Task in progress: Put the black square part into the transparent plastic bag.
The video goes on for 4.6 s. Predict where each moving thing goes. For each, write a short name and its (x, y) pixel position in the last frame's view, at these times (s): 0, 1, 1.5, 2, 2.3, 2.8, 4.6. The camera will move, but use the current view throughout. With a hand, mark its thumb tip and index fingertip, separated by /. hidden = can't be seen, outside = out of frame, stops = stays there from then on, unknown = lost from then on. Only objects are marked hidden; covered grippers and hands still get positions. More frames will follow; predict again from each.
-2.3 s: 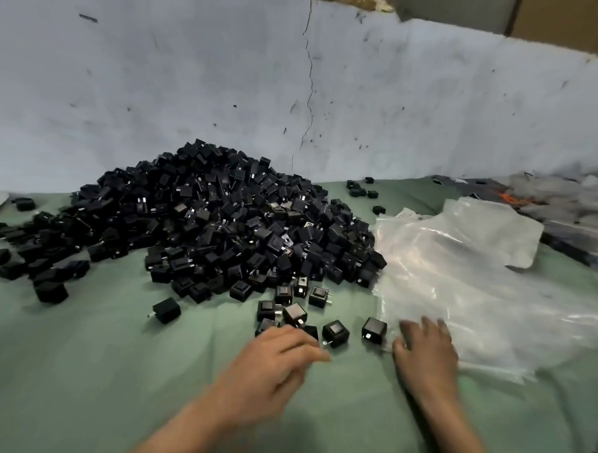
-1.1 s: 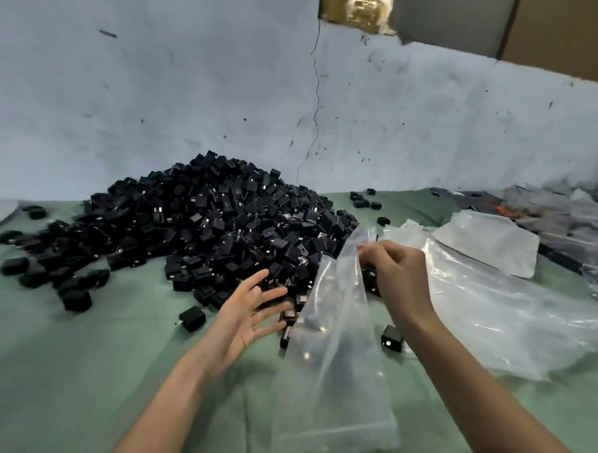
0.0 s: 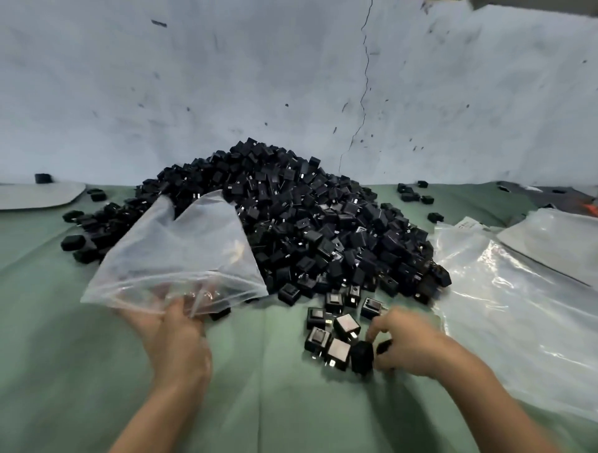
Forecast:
transparent zip bag: (178, 257) (200, 359) (299, 374) (376, 386) (375, 384) (342, 380) (330, 382)
black square part: (385, 348) hidden hidden (291, 330) (268, 346) hidden hidden
left hand: (181, 294)/(141, 277) (332, 345)/(327, 352) unknown
right hand: (369, 358)/(362, 334) (308, 355)/(301, 358) unknown

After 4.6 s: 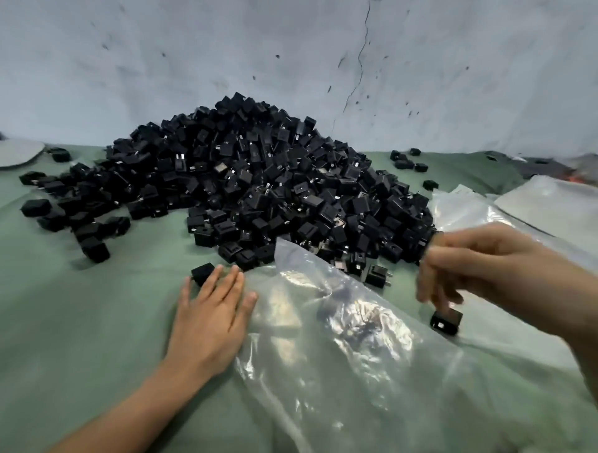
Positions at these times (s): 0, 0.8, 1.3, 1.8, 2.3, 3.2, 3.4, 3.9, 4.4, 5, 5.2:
transparent zip bag: (350, 350) (284, 331) (289, 320) (286, 310) (280, 312) (270, 311) stops
black square part: hidden (388, 399) (235, 299) (202, 280) hidden hidden hidden hidden hidden hidden hidden
black square part: hidden (376, 326) (376, 326) (376, 326) (376, 326) (376, 326) (376, 326) (372, 327) (375, 322) (230, 310) (215, 297)
left hand: (247, 294)/(241, 259) (194, 269)/(169, 258) (195, 268)/(174, 253) (193, 268)/(170, 246) (192, 269)/(177, 242) (194, 280)/(184, 244) (193, 277)/(187, 245) (190, 271)/(189, 251) (190, 269)/(190, 253) (189, 268)/(190, 249) (193, 271)/(193, 248)
right hand: (411, 270)/(405, 294) (385, 399)/(354, 392) (223, 313)/(220, 278) (199, 291)/(189, 279) (191, 290)/(189, 274) (189, 297)/(184, 276) (190, 290)/(186, 268) (362, 339)/(352, 327) (347, 338)/(355, 320) (233, 313)/(223, 293) (198, 303)/(194, 267)

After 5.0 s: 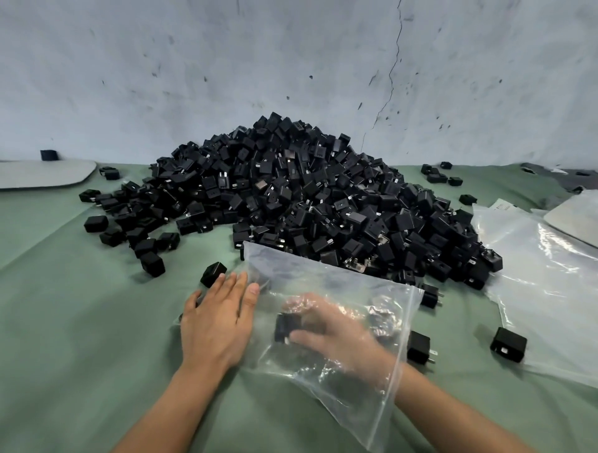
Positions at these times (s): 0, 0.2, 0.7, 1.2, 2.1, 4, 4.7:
transparent zip bag: (327, 332) (324, 334) (358, 355) (355, 355) (357, 354) (318, 318) (299, 324)
black square part: (288, 328) (270, 314) (319, 342) (272, 306) (268, 314) hidden hidden
left hand: (250, 285)/(243, 265) (253, 288)/(246, 265) (253, 299)/(251, 267) (255, 303)/(253, 270) (255, 300)/(250, 272) (266, 301)/(261, 263) (265, 310)/(264, 290)
right hand: (291, 330)/(282, 310) (256, 319)/(250, 284) (302, 354)/(294, 332) (286, 304)/(274, 285) (270, 317)/(253, 298) (395, 247)/(383, 255) (273, 265)/(270, 259)

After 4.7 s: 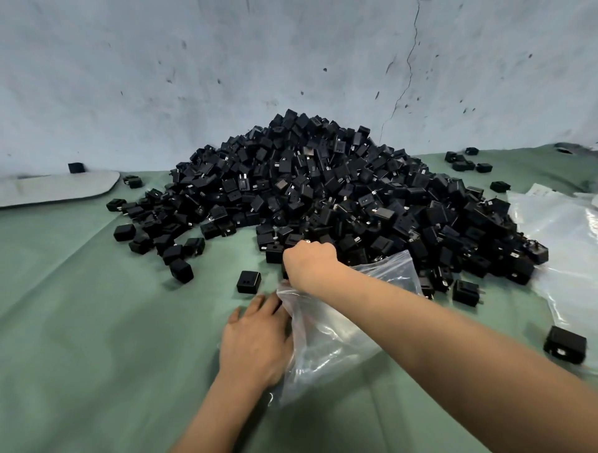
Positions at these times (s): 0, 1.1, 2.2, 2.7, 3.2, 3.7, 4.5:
transparent zip bag: (332, 327) (364, 365) (332, 347) (337, 341) (346, 340) (346, 343) (432, 398)
black square part: (289, 269) (533, 416) (374, 358) (340, 339) (338, 311) (307, 308) (345, 315)
left hand: (297, 314)/(293, 293) (292, 300)/(274, 279) (293, 301)/(275, 280) (292, 302)/(275, 277) (302, 302)/(278, 275) (300, 300)/(278, 273) (348, 329)/(328, 285)
right hand: (301, 267)/(296, 260) (525, 410)/(490, 414) (379, 367)/(345, 338) (326, 340)/(314, 324) (324, 314)/(315, 299) (304, 310)/(299, 297) (338, 321)/(347, 301)

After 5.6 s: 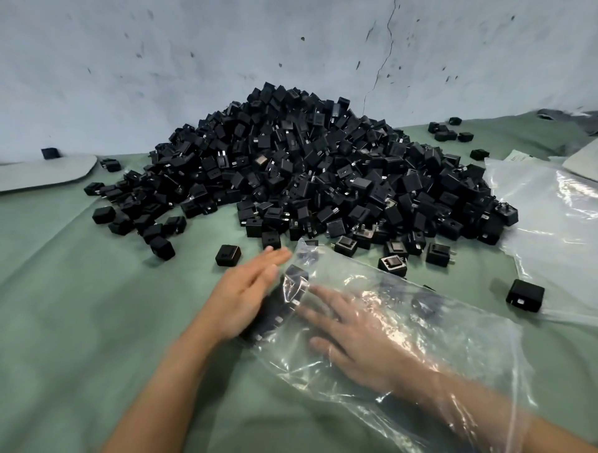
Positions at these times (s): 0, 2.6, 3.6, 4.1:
transparent zip bag: (388, 341) (377, 350) (369, 344) (373, 343)
black square part: (427, 305) (427, 305) (496, 272) (400, 358)
left hand: (279, 260)/(293, 246) (311, 299)/(300, 252) (309, 294)/(299, 252) (311, 294)/(301, 254)
right hand: (304, 333)/(287, 298) (508, 366)/(492, 390) (488, 264)/(489, 255) (405, 379)/(374, 335)

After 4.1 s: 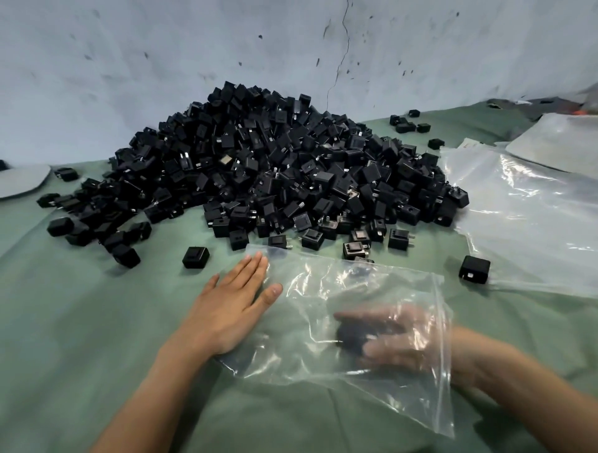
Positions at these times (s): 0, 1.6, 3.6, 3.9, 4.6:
transparent zip bag: (336, 327) (345, 327) (333, 320) (332, 321) (314, 310)
black square part: (356, 336) hidden (232, 245) stops
left hand: (275, 286)/(266, 249) (267, 279)/(255, 245) (310, 272)/(298, 237) (306, 272)/(295, 236) (279, 282)/(262, 248)
right hand: (364, 355)/(337, 319) (273, 286)/(256, 268) (328, 259)/(309, 267) (342, 249)/(315, 256) (418, 276)/(398, 285)

